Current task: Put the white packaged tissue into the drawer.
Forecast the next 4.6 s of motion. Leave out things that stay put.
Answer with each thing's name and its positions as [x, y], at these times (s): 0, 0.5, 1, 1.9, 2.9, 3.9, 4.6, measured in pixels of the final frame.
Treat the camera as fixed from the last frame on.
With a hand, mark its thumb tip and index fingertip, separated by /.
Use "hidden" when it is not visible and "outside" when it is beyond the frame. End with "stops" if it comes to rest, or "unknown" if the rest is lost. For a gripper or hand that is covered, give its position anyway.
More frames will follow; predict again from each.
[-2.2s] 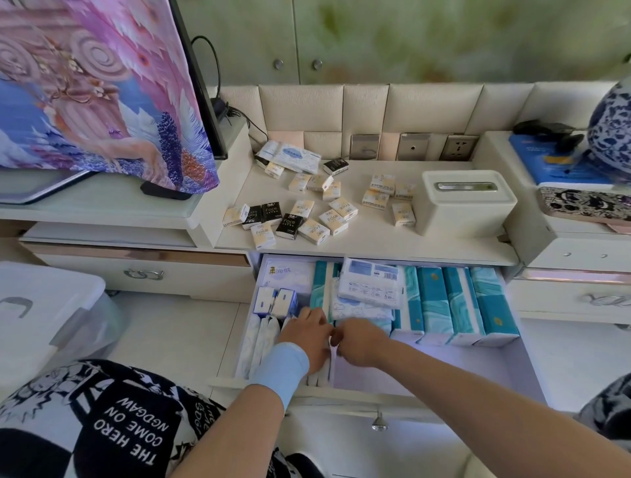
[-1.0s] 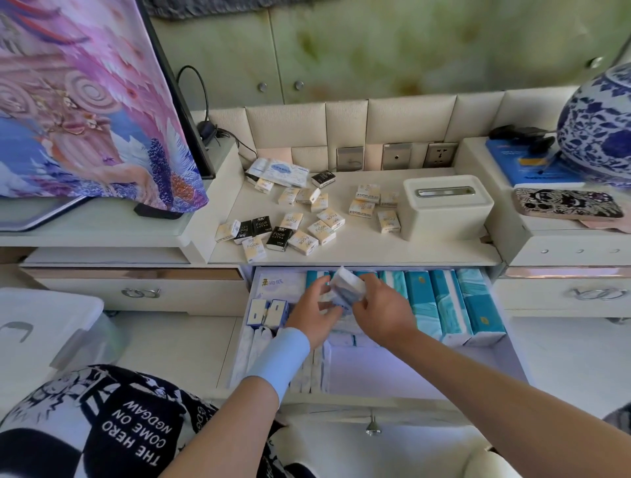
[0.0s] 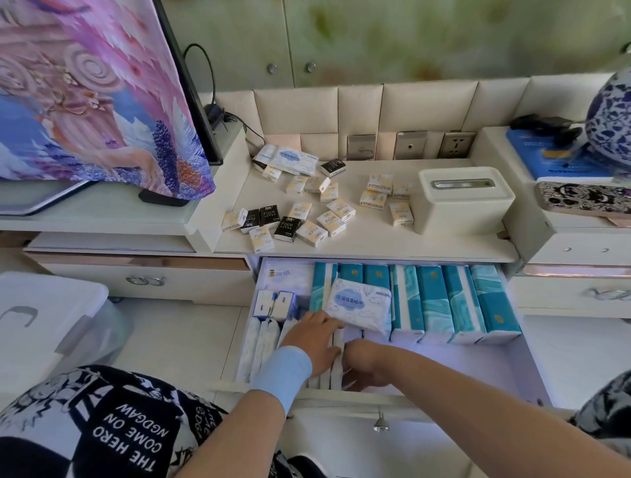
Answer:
white tissue pack: [359, 305] [358, 294] [340, 318] [345, 370] hidden hidden [344, 355]
pair of white tissue packs: [289, 159] [289, 159] [289, 159] [289, 159] [289, 159] [289, 142] [370, 264]
left hand: [337, 345]/[342, 319] [330, 344]/[338, 319] [335, 338]/[338, 316] [340, 347]/[346, 321] [297, 189]/[296, 177] [273, 155]/[262, 114] [369, 240]/[356, 228]
right hand: [342, 373]/[330, 380] [343, 314]/[347, 315] [361, 339]/[364, 314] [354, 370]/[343, 382] [322, 186]/[315, 190] [303, 149]/[301, 142] [373, 273]/[370, 265]

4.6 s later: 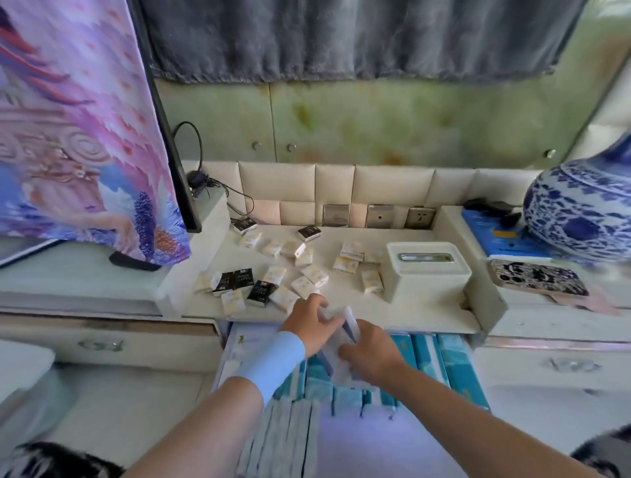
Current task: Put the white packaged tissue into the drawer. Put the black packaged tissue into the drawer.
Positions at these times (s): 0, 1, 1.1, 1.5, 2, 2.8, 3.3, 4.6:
pair of white tissue packs: [341, 340] [355, 444] [359, 446] [340, 450] [327, 450] [329, 445] stops
black pocket tissue pack: [260, 293] [260, 293] [260, 293] [260, 293] [260, 293] [260, 293] [260, 293] [274, 245]
black pocket tissue pack: [243, 278] [243, 278] [243, 278] [243, 278] [243, 278] [243, 278] [244, 279] [245, 249]
left hand: [340, 315]/[328, 301] [332, 436]/[339, 407] [329, 432]/[340, 403] [335, 432]/[337, 403] outside/[338, 405] [313, 406]/[316, 374] [233, 294]/[240, 279] [246, 250]/[238, 233]
right hand: [343, 350]/[341, 341] [363, 447]/[363, 444] [369, 442]/[373, 447] [352, 459]/[344, 462] [335, 456]/[330, 470] [338, 394]/[342, 402] [280, 303]/[272, 292] [264, 247]/[267, 231]

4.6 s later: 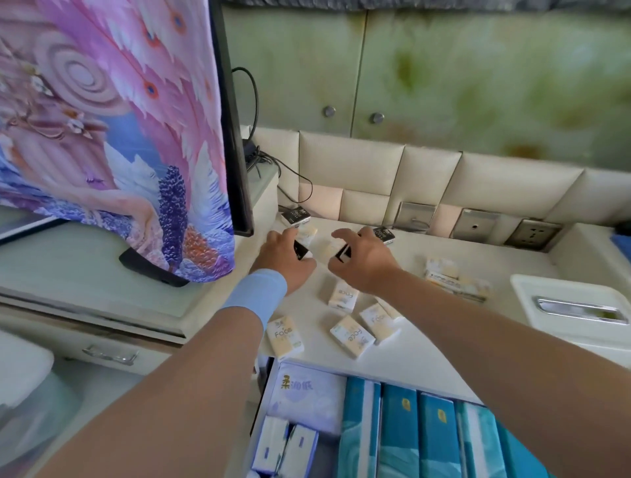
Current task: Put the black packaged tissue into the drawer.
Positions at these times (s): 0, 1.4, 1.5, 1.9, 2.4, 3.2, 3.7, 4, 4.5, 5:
black pocket tissue pack: [295, 216] [334, 206] [349, 207] [366, 334] outside outside stops
black pocket tissue pack: [383, 235] [382, 222] [385, 224] [406, 393] outside outside outside stops
black pocket tissue pack: [344, 253] [376, 230] [378, 232] [387, 390] [378, 451] [323, 461] [323, 471] stops
black pocket tissue pack: [300, 250] hidden hidden [358, 332] outside hidden hidden [337, 428] [299, 436] [315, 434]
left hand: [307, 257]/[295, 231] [332, 214]/[326, 195] [347, 217]/[343, 193] [371, 352]/[366, 302] outside [268, 470]/[316, 428] [270, 456]/[315, 428] outside/[323, 447] [300, 438]/[296, 419] [305, 413]/[301, 389]
right hand: [332, 257]/[336, 232] [377, 229]/[374, 221] [378, 231]/[376, 221] [391, 414]/[384, 391] outside/[376, 441] [334, 464]/[321, 442] [319, 464]/[328, 441] [337, 433]/[334, 404] [334, 457]/[328, 434] [324, 449]/[323, 456]

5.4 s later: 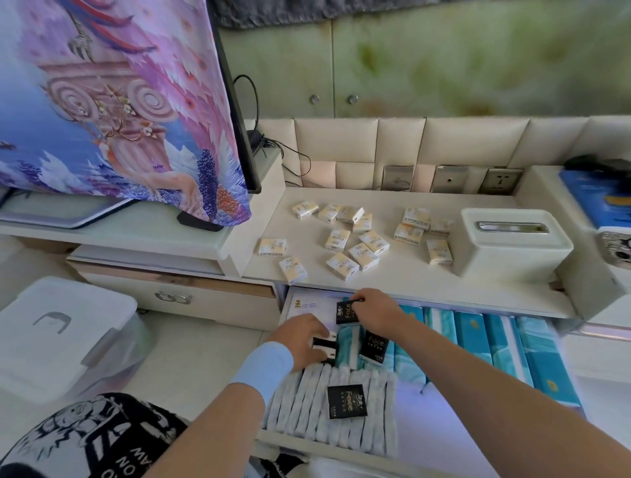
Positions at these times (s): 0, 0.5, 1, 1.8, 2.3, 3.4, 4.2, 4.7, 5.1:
black pocket tissue pack: [347, 401] [347, 401] [347, 401] [347, 401] [347, 401] [396, 386] [411, 406] [418, 387] [432, 410]
black pocket tissue pack: [374, 347] [374, 347] [374, 347] [372, 351] [373, 348] [416, 453] [417, 447] [412, 443] [416, 452]
black pocket tissue pack: [347, 311] [361, 321] [324, 342] [327, 345] stops
left hand: [325, 346]/[328, 326] [318, 345]/[320, 344] [305, 331]/[316, 322] [328, 352]/[337, 326] [330, 351]/[337, 338] [397, 381]/[395, 370] [405, 389]/[428, 379] [409, 380]/[425, 365] [416, 388]/[424, 373]
right hand: [358, 306]/[349, 305] [362, 310]/[364, 300] [333, 328]/[330, 333] [368, 323]/[357, 317] [367, 362]/[370, 326] [435, 449]/[424, 436] [422, 456]/[426, 446] [411, 449]/[430, 455] [439, 422]/[440, 424]

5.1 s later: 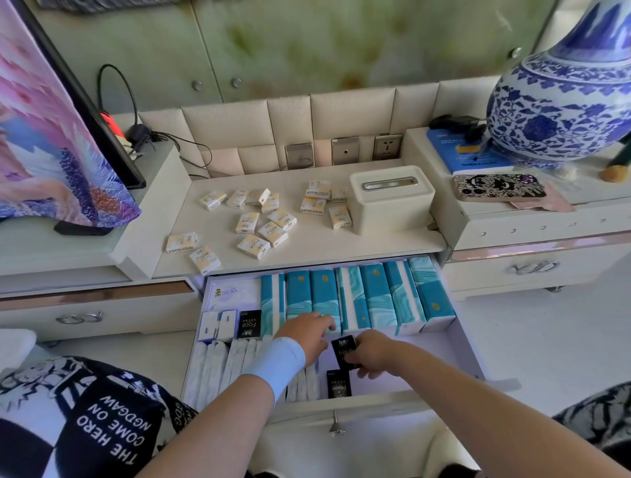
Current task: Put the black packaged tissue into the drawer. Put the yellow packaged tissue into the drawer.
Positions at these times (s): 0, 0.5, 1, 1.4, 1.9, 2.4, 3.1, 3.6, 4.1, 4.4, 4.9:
black pocket tissue pack: [346, 352] [336, 356] [338, 355] [342, 355] [337, 356] [328, 355] [330, 361] stops
yellow pocket tissue pack: [253, 246] [253, 246] [253, 246] [253, 246] [253, 246] [253, 246] [253, 246] hidden hidden hidden [266, 247]
bunch of yellow pocket tissue packs: [313, 205] [313, 205] [313, 205] [313, 205] [313, 205] [313, 205] [313, 205] [313, 205] [313, 205] [303, 208] [315, 235]
left hand: [327, 337]/[334, 323] [315, 343]/[323, 330] [316, 345]/[324, 328] [327, 381]/[321, 378] [305, 387]/[312, 380] [315, 377]/[320, 374] [300, 307]/[302, 291] [276, 254]/[272, 224] [281, 238]/[279, 221] [274, 242]/[275, 222] [273, 255]/[275, 234]
right hand: [352, 359]/[353, 361] [343, 361]/[339, 365] [339, 361]/[343, 369] [357, 370]/[355, 377] [346, 383]/[352, 380] [337, 360]/[337, 363] [324, 305]/[322, 311] [327, 233]/[328, 213] [313, 230]/[312, 212] [306, 210]/[300, 190] [309, 243]/[308, 228]

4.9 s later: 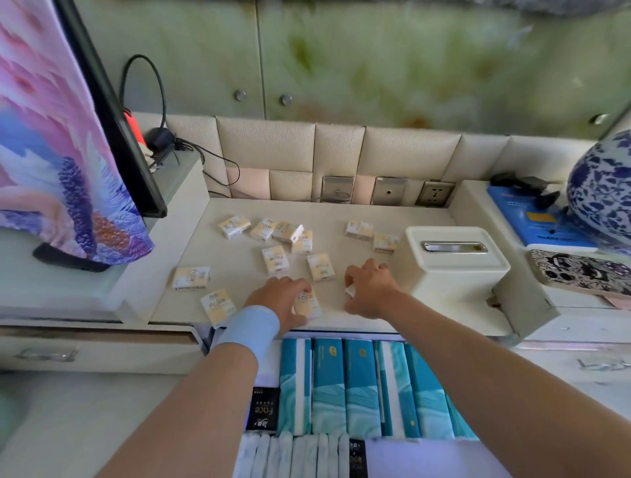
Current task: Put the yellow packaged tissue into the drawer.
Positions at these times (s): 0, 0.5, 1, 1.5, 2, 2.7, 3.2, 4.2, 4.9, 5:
yellow pocket tissue pack: [299, 304] [353, 409] outside outside outside outside stops
yellow pocket tissue pack: [310, 305] [364, 398] [394, 466] outside stops
bunch of yellow pocket tissue packs: [352, 290] [404, 440] outside outside outside outside [399, 476] [399, 466] [379, 461] [381, 463]
left hand: [306, 316]/[310, 287] [367, 417]/[369, 371] outside/[399, 432] outside outside outside/[412, 449] [380, 463]/[390, 442] [368, 468]/[377, 456] outside/[373, 476] outside
right hand: [348, 303]/[348, 284] [399, 469]/[389, 438] outside/[403, 468] outside outside outside outside/[402, 477] outside outside outside

